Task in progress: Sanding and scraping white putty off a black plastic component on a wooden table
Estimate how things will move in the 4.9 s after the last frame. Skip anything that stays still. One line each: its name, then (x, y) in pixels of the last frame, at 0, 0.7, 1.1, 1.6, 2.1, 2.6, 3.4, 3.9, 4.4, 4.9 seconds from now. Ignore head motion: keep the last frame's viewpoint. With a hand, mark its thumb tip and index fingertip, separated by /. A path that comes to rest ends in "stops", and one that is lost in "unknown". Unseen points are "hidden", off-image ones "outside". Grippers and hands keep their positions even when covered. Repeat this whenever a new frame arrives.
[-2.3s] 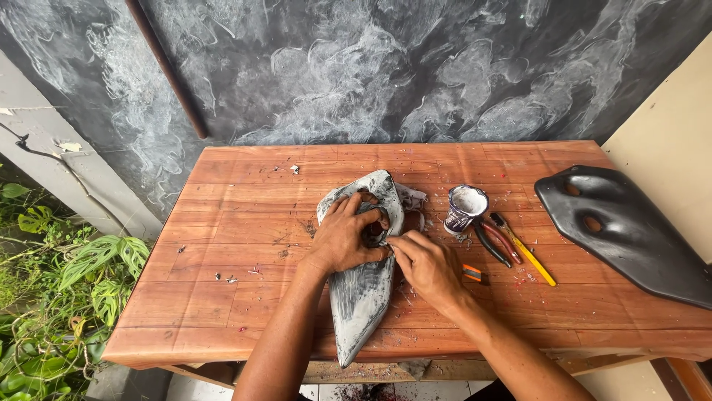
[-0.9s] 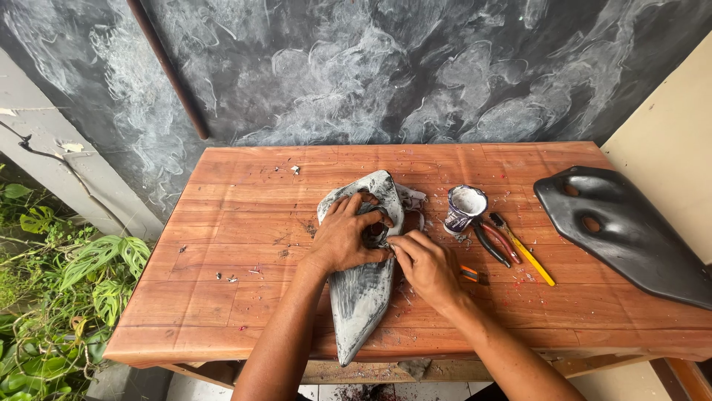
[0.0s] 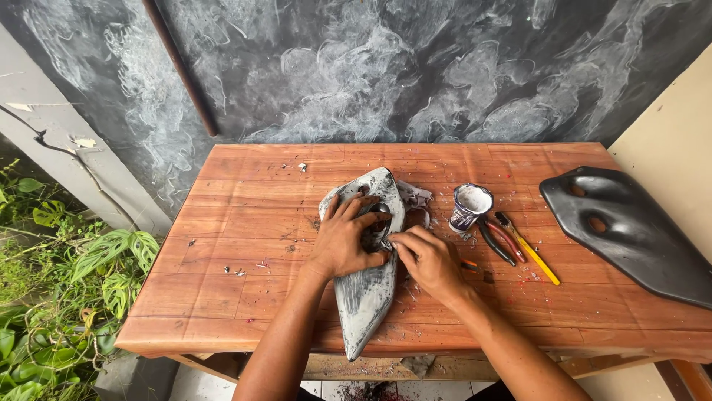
putty-covered plastic panel: (365, 258) (370, 255) (370, 255) (370, 256) (369, 256) (368, 256) (370, 252) (364, 243) (361, 229) (343, 228)
orange utility knife: (466, 263) (469, 263) (469, 271) (472, 267) (471, 266) (471, 268) hidden hidden (463, 255) (445, 244)
left hand: (384, 258)/(387, 220) (386, 243)/(389, 206) (389, 261)/(388, 226) (388, 262)/(382, 228) (387, 263)/(387, 225) (392, 261)/(392, 216) (399, 257)/(389, 205) (399, 270)/(381, 212) (365, 278)/(371, 221) (349, 270)/(355, 201)
right hand: (399, 242)/(390, 237) (410, 230)/(400, 224) (403, 240)/(394, 232) (410, 234)/(404, 229) (411, 236)/(405, 230) (408, 233)/(401, 230) (399, 223)/(402, 196) (402, 225)/(405, 201) (394, 249)/(386, 227) (379, 246)/(372, 227)

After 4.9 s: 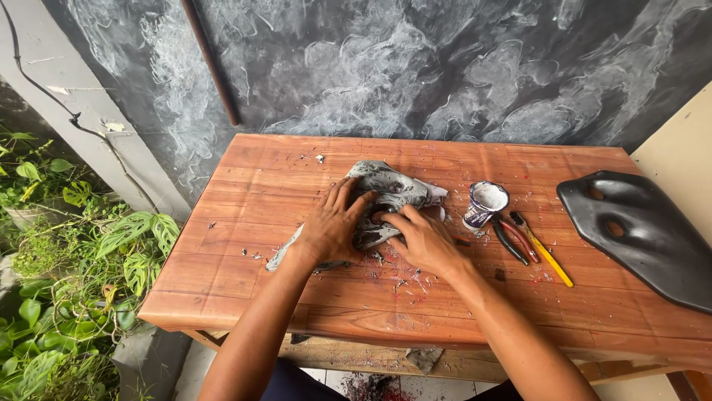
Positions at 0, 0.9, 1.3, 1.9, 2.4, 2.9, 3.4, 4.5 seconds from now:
putty-covered plastic panel: (358, 219) (351, 216) (357, 216) (377, 213) (393, 212) stops
purple cup of white putty: (484, 206) (484, 206) (486, 200) (484, 198) (539, 187) (544, 198) (551, 200) (551, 200)
orange utility knife: (459, 242) hidden hidden hidden hidden hidden hidden (501, 233)
left hand: (361, 261)/(372, 193) (361, 254)/(362, 188) (366, 254)/(368, 188) (388, 249)/(387, 185) (405, 252)/(407, 189) (403, 253)/(409, 191) (396, 258)/(404, 190) (409, 260)/(404, 191)
right hand: (392, 240)/(386, 220) (419, 236)/(397, 213) (468, 212)/(471, 195) (470, 202)/(495, 174) (524, 189)/(559, 169) (527, 203)/(565, 179) (483, 229)/(464, 201) (435, 253)/(417, 247)

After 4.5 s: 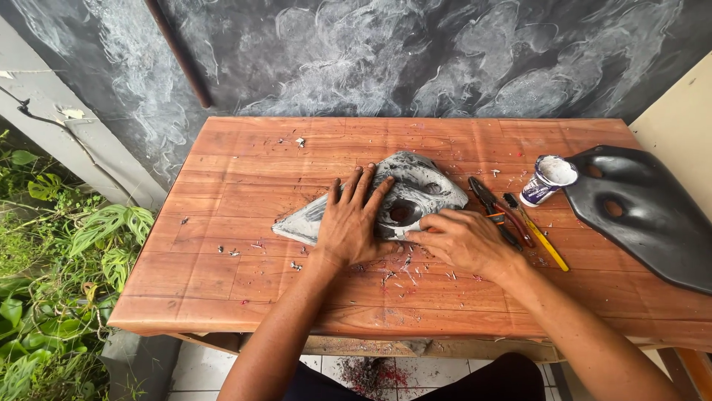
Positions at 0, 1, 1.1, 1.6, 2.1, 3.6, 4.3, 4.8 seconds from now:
orange utility knife: (495, 219) (499, 237) (502, 240) (495, 256) (500, 236) (490, 267) (497, 225) (498, 238)

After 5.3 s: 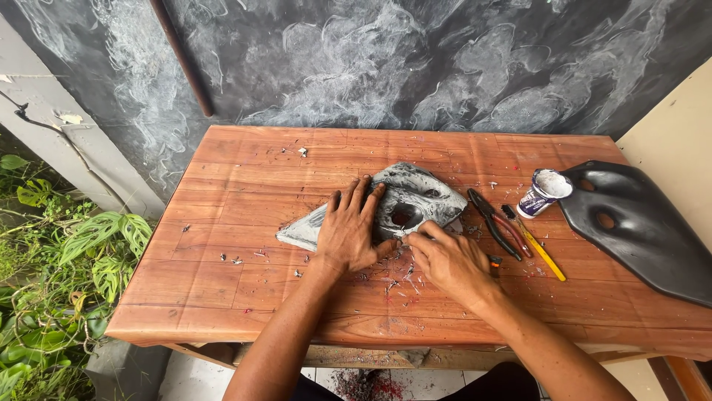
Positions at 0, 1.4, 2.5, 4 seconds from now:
orange utility knife: (493, 262) (494, 254) (492, 224) (492, 229)

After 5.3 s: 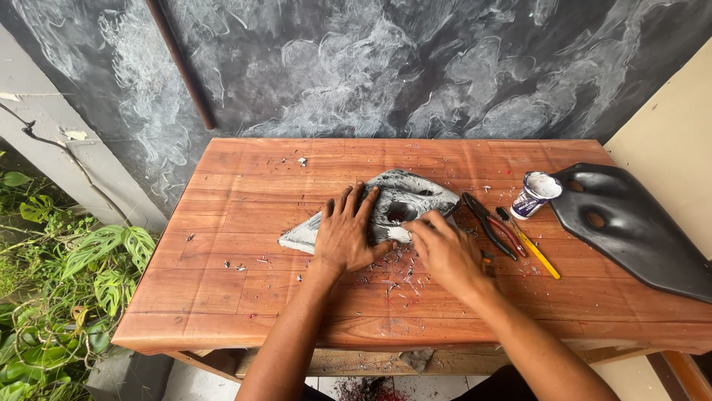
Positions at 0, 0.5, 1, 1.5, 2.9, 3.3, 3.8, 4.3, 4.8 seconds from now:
orange utility knife: (486, 263) (486, 221) (487, 228) (485, 248) (484, 243) (476, 270) (488, 234) (482, 231) (477, 263)
right hand: (419, 240)/(410, 236) (414, 239)/(405, 242) (417, 239)/(409, 245) (417, 241)/(396, 231) (413, 240)/(399, 238) (407, 250)/(396, 241) (415, 241)/(407, 242) (412, 237)/(400, 240) (409, 245)/(397, 242)

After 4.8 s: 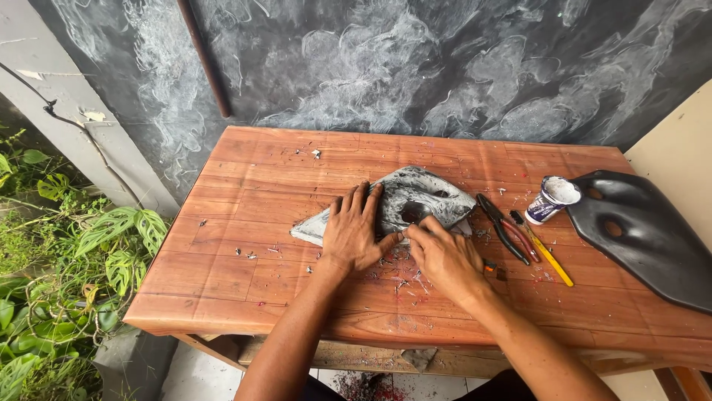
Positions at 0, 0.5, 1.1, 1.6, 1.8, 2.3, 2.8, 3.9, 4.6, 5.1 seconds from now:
orange utility knife: (488, 266) hidden hidden hidden hidden (495, 199) (492, 204) (492, 201) (486, 197) (494, 202)
left hand: (402, 238)/(378, 186) (381, 237)/(373, 191) (378, 243)/(380, 199) (418, 244)/(400, 184) (401, 251)/(399, 181) (402, 248)/(398, 184) (394, 227)/(392, 181) (391, 220)/(390, 196) stops
right hand: (419, 244)/(407, 241) (427, 240)/(418, 237) (455, 218)/(447, 207) (459, 219)/(450, 213) (458, 222)/(447, 215) (431, 210)/(417, 208) (425, 209)/(414, 206) (421, 214)/(417, 215) (417, 217)/(416, 216) (422, 220)/(423, 221)

